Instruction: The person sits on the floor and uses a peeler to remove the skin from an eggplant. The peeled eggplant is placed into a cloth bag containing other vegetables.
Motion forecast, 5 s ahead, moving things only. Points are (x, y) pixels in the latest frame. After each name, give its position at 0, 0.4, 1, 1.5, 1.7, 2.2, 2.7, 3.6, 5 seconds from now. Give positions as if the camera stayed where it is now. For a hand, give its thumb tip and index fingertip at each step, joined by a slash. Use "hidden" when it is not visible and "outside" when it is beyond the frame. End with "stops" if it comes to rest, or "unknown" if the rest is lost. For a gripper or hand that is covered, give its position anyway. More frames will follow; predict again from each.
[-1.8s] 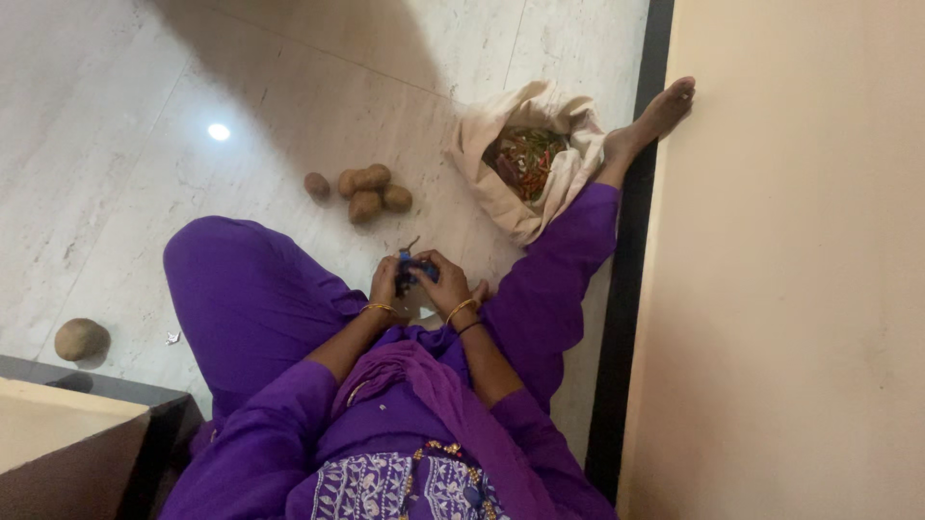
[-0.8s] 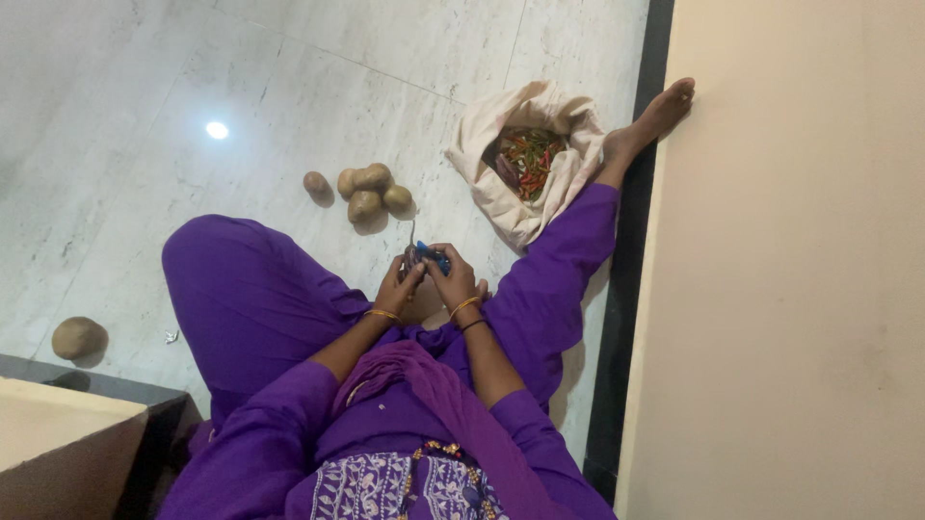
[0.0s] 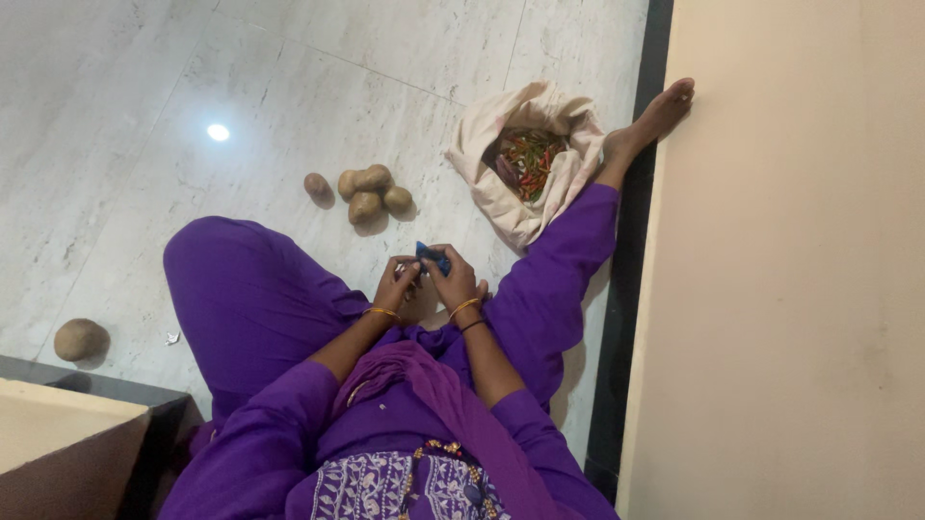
blue peeler: (431, 256) (415, 269) (414, 270) (423, 262) (412, 274) (426, 260) (422, 263) (428, 260) (432, 258)
left hand: (415, 267)/(415, 262) (392, 255)/(406, 255) (396, 254)/(400, 251) (404, 253)/(411, 268) (385, 249)/(393, 255) (396, 255)/(409, 272) (388, 253)/(407, 275) (402, 258)/(413, 275) (404, 258)/(414, 277)
right hand: (426, 260)/(431, 250) (409, 275)/(413, 263) (411, 278)/(412, 264) (419, 269)/(423, 257) (407, 281)/(409, 267) (419, 267)/(424, 255) (414, 271)/(421, 261) (418, 265)/(425, 254) (423, 263)/(431, 253)

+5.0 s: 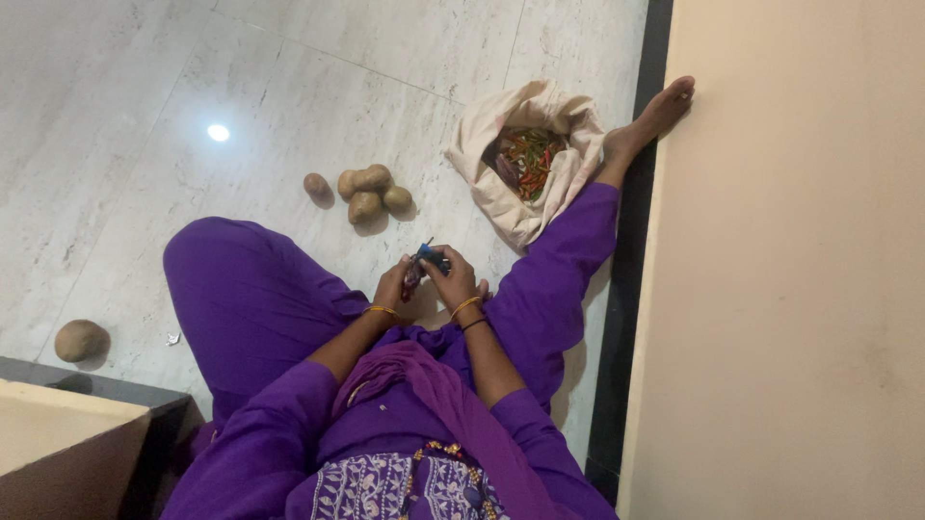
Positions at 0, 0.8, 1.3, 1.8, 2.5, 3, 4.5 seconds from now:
blue peeler: (432, 257) (432, 257) (415, 273) (418, 264) (427, 258) (411, 273) (416, 268)
left hand: (404, 257)/(414, 276) (407, 259)/(410, 283) (384, 254)/(395, 263) (392, 252)/(403, 267) (406, 257)/(413, 283) (385, 254)/(394, 255) (392, 256)/(397, 255)
right hand: (424, 262)/(431, 252) (423, 263)/(431, 253) (409, 280)/(413, 266) (413, 269)/(415, 257) (423, 261)/(428, 250) (414, 280)/(404, 265) (418, 273)/(412, 260)

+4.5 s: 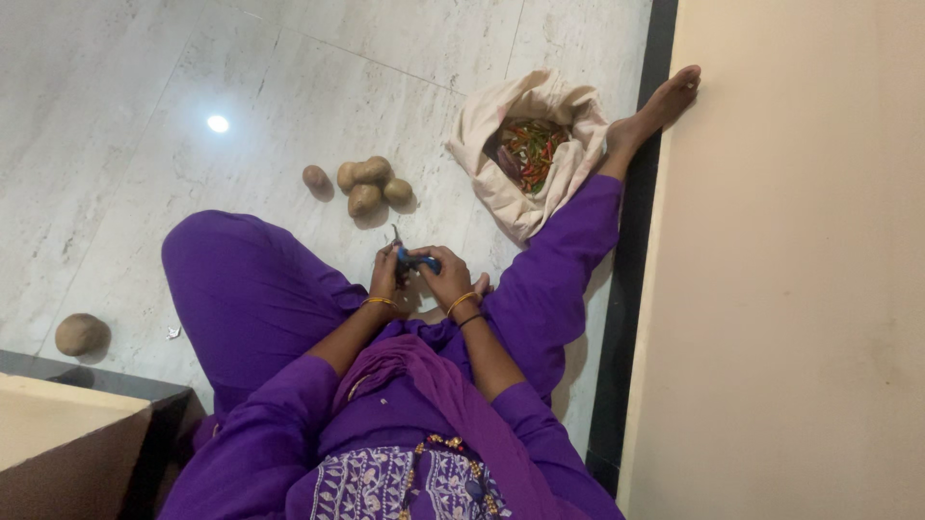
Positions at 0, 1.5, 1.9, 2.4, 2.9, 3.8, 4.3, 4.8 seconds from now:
left hand: (393, 248)/(399, 247) (391, 245)/(406, 253) (395, 249)/(399, 255) (393, 247)/(403, 258) (399, 247)/(412, 267) (386, 242)/(398, 253) (393, 241)/(407, 260) (405, 248)/(412, 272)

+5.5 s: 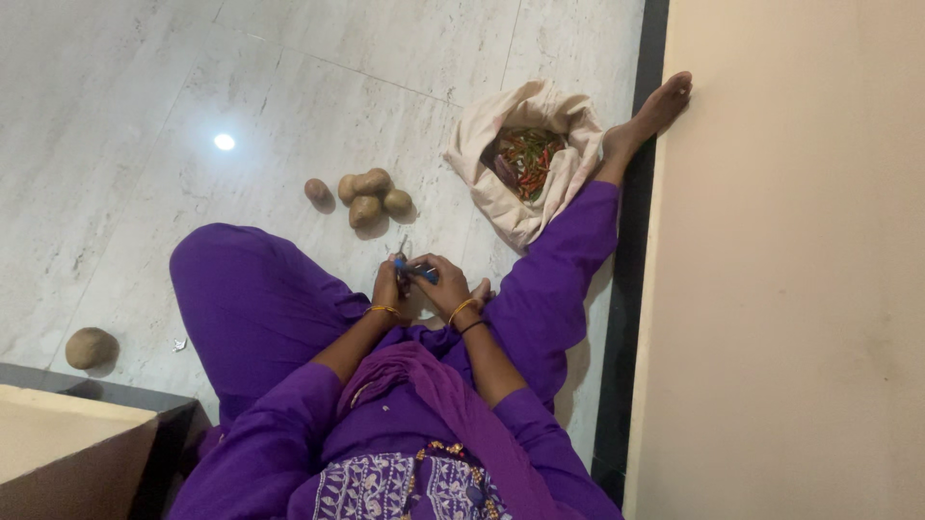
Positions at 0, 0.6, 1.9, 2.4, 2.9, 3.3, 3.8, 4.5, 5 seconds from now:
blue peeler: (415, 270) (415, 268) (421, 261) (430, 258) (417, 266) (419, 264) (426, 258) stops
left hand: (390, 252)/(406, 262) (391, 255)/(407, 269) (392, 256)/(410, 270) (410, 263)/(420, 279) (392, 256)/(407, 272) (393, 257)/(405, 269) (404, 261)/(412, 282) (404, 262)/(413, 274) (408, 263)/(413, 282)
right hand: (412, 277)/(413, 263) (416, 274)/(416, 261) (416, 270)/(418, 257) (429, 264)/(431, 254) (416, 274)/(418, 261) (414, 272)/(420, 262) (421, 268)/(427, 257) (419, 269)/(425, 259) (425, 263)/(432, 254)

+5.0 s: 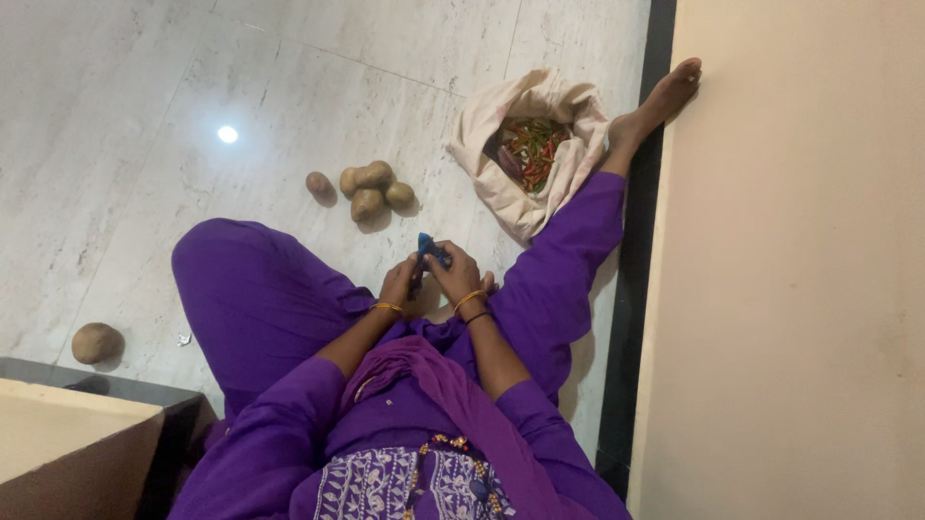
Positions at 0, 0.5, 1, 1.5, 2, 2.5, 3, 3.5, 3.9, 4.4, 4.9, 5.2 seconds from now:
blue peeler: (432, 250) (418, 262) (415, 266) (417, 264) (429, 253) (435, 250) (431, 258) (418, 270) (427, 252) (433, 252) (431, 251) (419, 264)
left hand: (411, 255)/(416, 275) (399, 250)/(408, 259) (390, 250)/(403, 255) (387, 243)/(400, 257) (412, 252)/(422, 273) (416, 256)/(424, 278) (416, 251)/(419, 262) (401, 250)/(408, 254) (406, 254)/(418, 265) (408, 258)/(419, 269) (411, 255)/(422, 265) (398, 252)/(406, 253)
right hand: (427, 256)/(435, 247) (416, 271)/(420, 261) (412, 276)/(418, 262) (412, 274)/(417, 264) (423, 261)/(431, 252) (430, 258)/(438, 248) (430, 267)/(433, 254) (416, 279)/(418, 268) (425, 262)/(432, 249) (429, 259)/(436, 247) (431, 258)/(438, 248) (417, 276)/(422, 264)

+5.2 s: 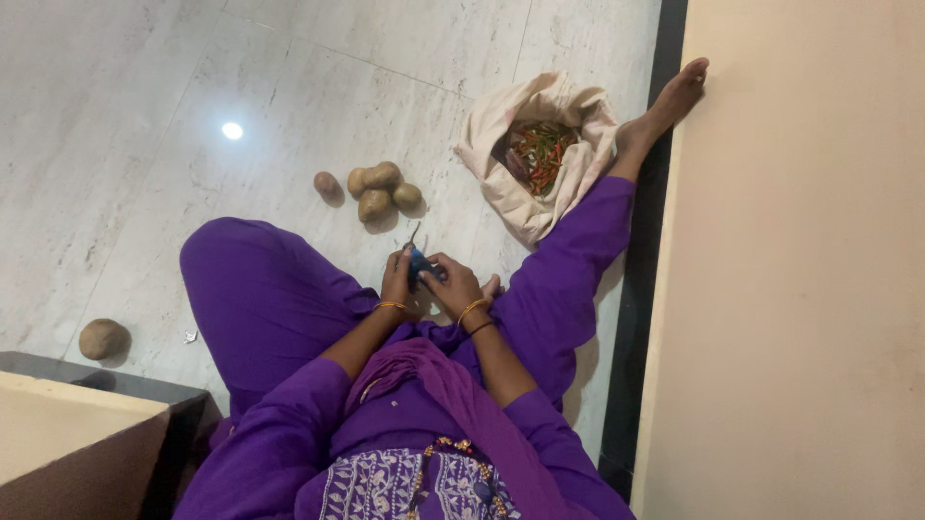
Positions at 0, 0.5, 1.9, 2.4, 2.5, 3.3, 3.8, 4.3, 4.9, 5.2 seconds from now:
blue peeler: (425, 264) (431, 257) (428, 265) (421, 266) (432, 258) (439, 251) (438, 253) (431, 260) (440, 255) (425, 266)
left hand: (404, 252)/(412, 253) (408, 251)/(420, 265) (409, 250)/(415, 254) (400, 247)/(406, 250) (412, 250)/(419, 266) (417, 253)/(428, 267) (412, 253)/(425, 273) (402, 249)/(417, 273) (422, 255)/(429, 267) (405, 250)/(410, 249)
right hand: (422, 276)/(428, 264) (426, 267)/(435, 254) (420, 275)/(428, 264) (417, 278)/(424, 266) (425, 267)/(433, 256) (434, 260)/(445, 249) (434, 260)/(442, 248) (428, 266)/(434, 258) (431, 263)/(437, 254) (422, 273)/(428, 263)

